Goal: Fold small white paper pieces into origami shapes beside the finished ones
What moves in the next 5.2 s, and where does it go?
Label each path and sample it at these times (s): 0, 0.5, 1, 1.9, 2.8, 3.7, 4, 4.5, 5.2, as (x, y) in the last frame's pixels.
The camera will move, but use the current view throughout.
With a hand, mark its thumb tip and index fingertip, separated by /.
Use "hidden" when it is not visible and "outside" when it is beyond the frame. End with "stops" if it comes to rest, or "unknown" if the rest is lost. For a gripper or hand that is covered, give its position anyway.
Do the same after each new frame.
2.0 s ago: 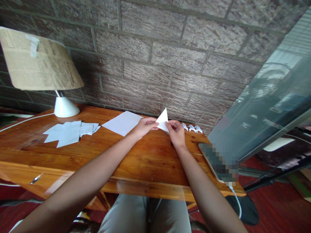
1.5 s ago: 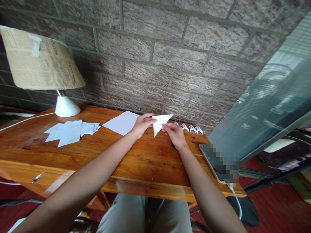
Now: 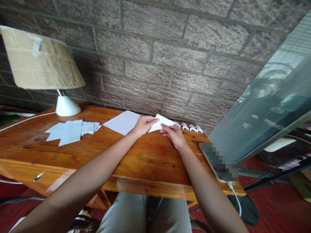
folded white paper triangle: (161, 122) (163, 121) (166, 119) (169, 117) (172, 117) (171, 118) (163, 123) (160, 124) (161, 123)
left hand: (161, 119)/(160, 122) (160, 120)/(158, 125) (162, 122)/(161, 127) (162, 124)/(164, 124) (162, 125)/(158, 128) (157, 116)/(159, 126) (160, 120)/(159, 120) stops
right hand: (161, 124)/(161, 129) (162, 123)/(162, 128) (166, 121)/(167, 127) (169, 119)/(170, 125) (172, 118)/(172, 124) (171, 120)/(172, 125) (164, 124)/(166, 128) (161, 127)/(162, 130) (163, 124)/(162, 127)

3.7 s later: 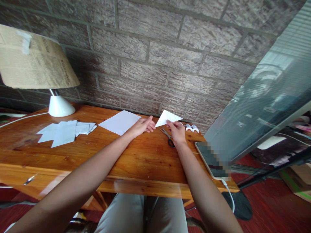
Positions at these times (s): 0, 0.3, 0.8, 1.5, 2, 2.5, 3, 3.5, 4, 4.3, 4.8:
folded white paper triangle: (167, 118) (160, 122) (156, 124) (157, 123) (159, 123) (163, 120) (155, 124) (155, 126) (156, 126) (156, 124) (157, 123)
left hand: (153, 115)/(155, 126) (156, 120)/(156, 120) (156, 120)/(155, 121) (155, 120)/(156, 120) (158, 126)/(159, 123) (160, 130)/(161, 129) (154, 119)/(154, 119) (153, 118)/(154, 121) (157, 124)/(157, 122) (154, 118)/(153, 121) (157, 123)/(154, 120)
right hand: (167, 119)/(168, 125) (160, 124)/(162, 128) (157, 126)/(158, 129) (159, 124)/(158, 126) (160, 123)/(160, 127) (164, 121)/(164, 125) (156, 127)/(156, 130) (154, 128)/(155, 132) (156, 128)/(156, 131) (157, 126)/(157, 130) (159, 125)/(159, 125)

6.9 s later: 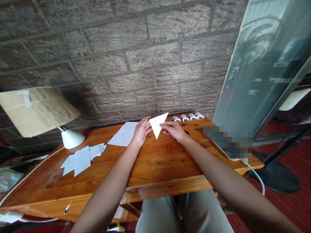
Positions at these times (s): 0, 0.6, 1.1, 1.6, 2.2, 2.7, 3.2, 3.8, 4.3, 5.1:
folded white paper triangle: (157, 124) (158, 125) (156, 126) (159, 124) (159, 124) (159, 126) (158, 125) (161, 128) (163, 131) (156, 132)
left hand: (149, 118)/(150, 117) (153, 121)/(152, 119) (152, 119)/(153, 122) (155, 124)/(153, 120) (154, 122)/(154, 120) (156, 123)/(156, 120) (154, 121)/(155, 123) (159, 125)/(159, 124) (161, 128)/(161, 124) (157, 125)/(154, 120)
right hand: (160, 125)/(161, 128) (159, 126)/(160, 129) (157, 129)/(159, 132) (160, 126)/(160, 126) (160, 127)/(160, 126) (159, 129)/(158, 127) (159, 126)/(160, 126) (161, 123)/(161, 123) (166, 122)/(164, 119) (161, 128)/(159, 125)

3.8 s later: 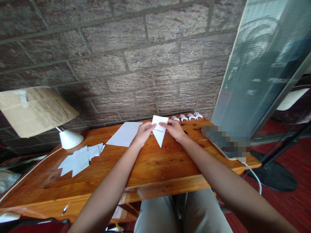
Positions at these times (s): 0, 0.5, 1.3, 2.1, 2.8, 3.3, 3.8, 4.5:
folded white paper triangle: (159, 128) (161, 131) (154, 131) (153, 128) (153, 131) (156, 131) (153, 129) (152, 129)
left hand: (157, 124)/(157, 124) (159, 127)/(159, 123) (155, 125)/(153, 120) (155, 123)/(156, 120) (156, 125)/(156, 122) (157, 126)/(158, 123) (155, 123)/(153, 119) (154, 123)/(152, 119)

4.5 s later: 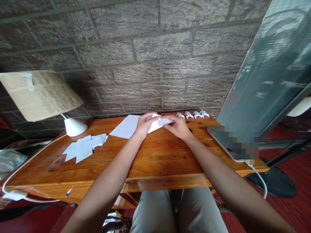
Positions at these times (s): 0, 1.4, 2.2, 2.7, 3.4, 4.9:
folded white paper triangle: (157, 124) (160, 124) (163, 124) stops
left hand: (160, 118)/(157, 114) (162, 117)/(161, 114) (162, 117)/(165, 114) (163, 117)/(166, 114) (163, 117)/(166, 114) (162, 117)/(161, 114)
right hand: (164, 124)/(160, 119) (164, 117)/(163, 117) (166, 116)/(166, 116) (167, 116)/(166, 115) (167, 116)/(166, 115) (165, 117)/(162, 113)

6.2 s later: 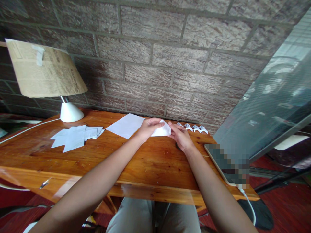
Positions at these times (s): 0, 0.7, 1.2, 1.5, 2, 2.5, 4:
right hand: (170, 122)/(167, 127) (168, 125)/(166, 128) (167, 126)/(166, 126) (167, 126)/(167, 126) (167, 126)/(167, 127) stops

